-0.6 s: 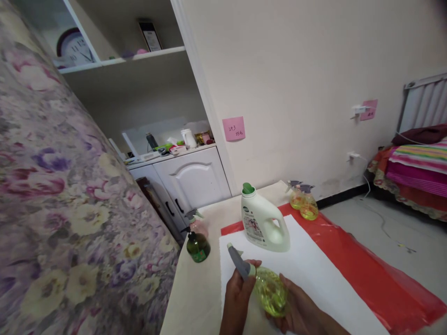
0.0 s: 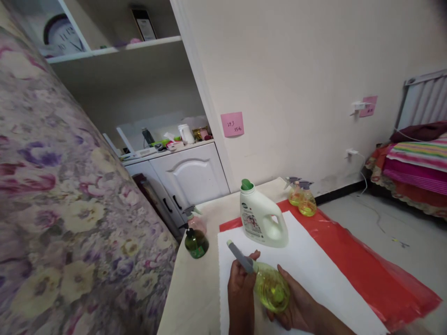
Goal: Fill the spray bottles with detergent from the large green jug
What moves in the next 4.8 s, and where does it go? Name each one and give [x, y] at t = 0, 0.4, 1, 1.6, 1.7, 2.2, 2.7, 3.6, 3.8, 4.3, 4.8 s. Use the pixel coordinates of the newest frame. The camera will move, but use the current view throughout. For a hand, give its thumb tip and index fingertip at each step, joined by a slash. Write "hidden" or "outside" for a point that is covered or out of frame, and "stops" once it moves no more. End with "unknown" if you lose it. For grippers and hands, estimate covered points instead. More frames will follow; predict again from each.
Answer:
yellow spray bottle with grey trigger: [270, 287] [270, 287] [274, 285] [270, 285] [270, 287] [272, 287] [272, 285] [260, 291] [261, 293] [261, 294] [269, 298]
left hand: [255, 267]/[252, 255] [254, 267]/[251, 258] [260, 270]/[259, 259] [256, 269]/[252, 257] [255, 269]/[251, 259] [258, 272]/[258, 263] [262, 271]/[259, 253] [258, 279]/[254, 259] [262, 284]/[258, 261] [263, 300]/[257, 267] [269, 301]/[265, 270]
right hand: [274, 265]/[263, 299] [275, 266]/[262, 298] [276, 263]/[268, 301] [275, 263]/[264, 295] [274, 263]/[261, 295] [277, 263]/[270, 302] [276, 261]/[264, 293] [272, 298]/[268, 272] [278, 302]/[275, 276] [259, 320]/[262, 272] [273, 324]/[267, 274]

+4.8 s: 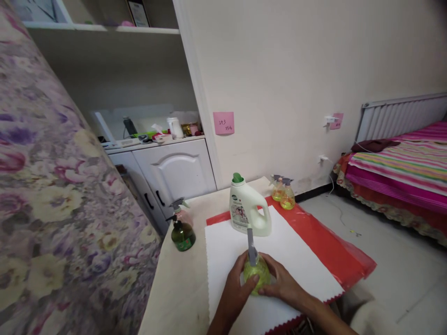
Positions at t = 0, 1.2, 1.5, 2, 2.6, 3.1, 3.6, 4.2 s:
yellow spray bottle with grey trigger: [256, 274] [268, 268] [269, 268] [277, 267] [290, 260] [290, 257] [293, 250] [294, 247]
left hand: [256, 275]/[253, 251] [263, 278]/[261, 255] [252, 267]/[255, 259] [251, 290]/[251, 273] [276, 302]/[269, 274] [258, 283]/[250, 262] stops
right hand: [259, 294]/[254, 255] [277, 284]/[262, 249] [280, 285]/[271, 250] [276, 281]/[274, 248] [288, 273]/[289, 242] [293, 271]/[288, 242] [298, 263]/[293, 235] [290, 256]/[294, 234]

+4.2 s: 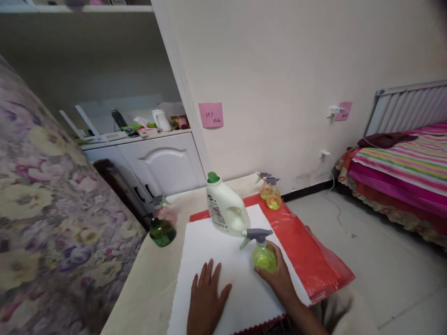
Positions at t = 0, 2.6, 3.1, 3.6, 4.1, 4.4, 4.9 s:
yellow spray bottle with grey trigger: [264, 256] hidden [280, 208] stops

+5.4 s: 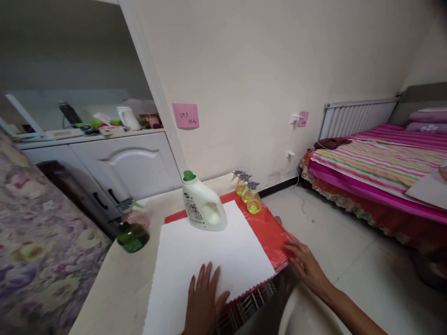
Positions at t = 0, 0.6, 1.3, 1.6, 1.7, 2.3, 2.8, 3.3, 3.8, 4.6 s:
left hand: [221, 290]/[219, 269] [226, 297]/[222, 271] [207, 295]/[198, 275] [191, 295]/[177, 280] [191, 295]/[178, 280] [190, 297]/[178, 281] [185, 299]/[179, 285] stops
right hand: [293, 258]/[286, 248] [271, 272]/[265, 253] [244, 277]/[240, 257] [216, 283]/[216, 261] stops

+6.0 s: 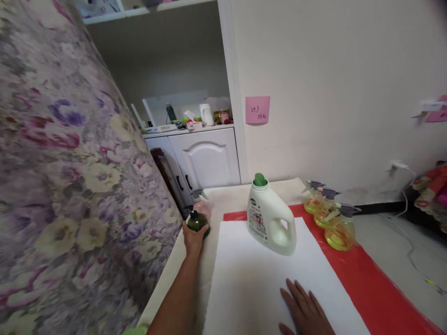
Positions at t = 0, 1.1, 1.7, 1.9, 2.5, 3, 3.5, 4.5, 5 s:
dark green round bottle: [197, 224] [306, 333] outside outside outside [315, 330] [320, 324] [320, 330] [317, 331]
black pump head with tube: [192, 210] [296, 294] [309, 309] [311, 308] [312, 308] [310, 302] [311, 288] [304, 300] [307, 301]
left hand: [207, 224]/[189, 219] outside/[275, 293] [304, 308]/[298, 288] [309, 308]/[301, 290] [310, 312]/[299, 298] [307, 307]/[293, 288] [313, 304]/[294, 276] [309, 308]/[294, 284] [313, 311]/[299, 288]
right hand: [285, 322]/[279, 290] outside/[302, 285] outside/[301, 288] outside/[301, 287] outside/[302, 288] outside/[302, 284] outside/[303, 279] outside/[304, 284] outside/[304, 286]

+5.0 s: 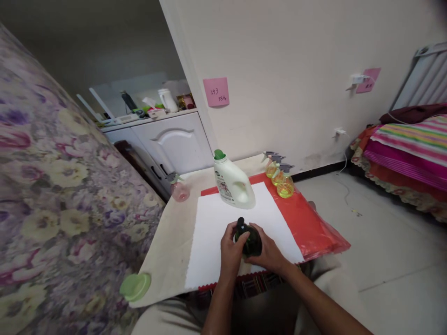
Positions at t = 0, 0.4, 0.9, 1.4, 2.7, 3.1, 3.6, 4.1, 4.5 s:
dark green round bottle: [249, 241] [249, 241] [249, 241] [248, 241] [248, 243] [247, 242] [247, 240] [235, 231] [234, 231]
black pump head with tube: [240, 225] [239, 225] [233, 221] [183, 235] [195, 224] [193, 225] [190, 232] stops
left hand: [247, 232]/[243, 223] [247, 231]/[243, 224] [241, 227]/[238, 217] [190, 234]/[185, 226] [196, 230]/[193, 229] [197, 235]/[192, 226] [215, 244]/[215, 235] stops
right hand: [247, 261]/[250, 224] [248, 261]/[250, 224] [247, 262]/[250, 224] [247, 262]/[251, 225] [246, 261]/[250, 227] [247, 261]/[250, 226] [246, 257]/[251, 222] [231, 244]/[239, 215] [240, 238]/[248, 214]

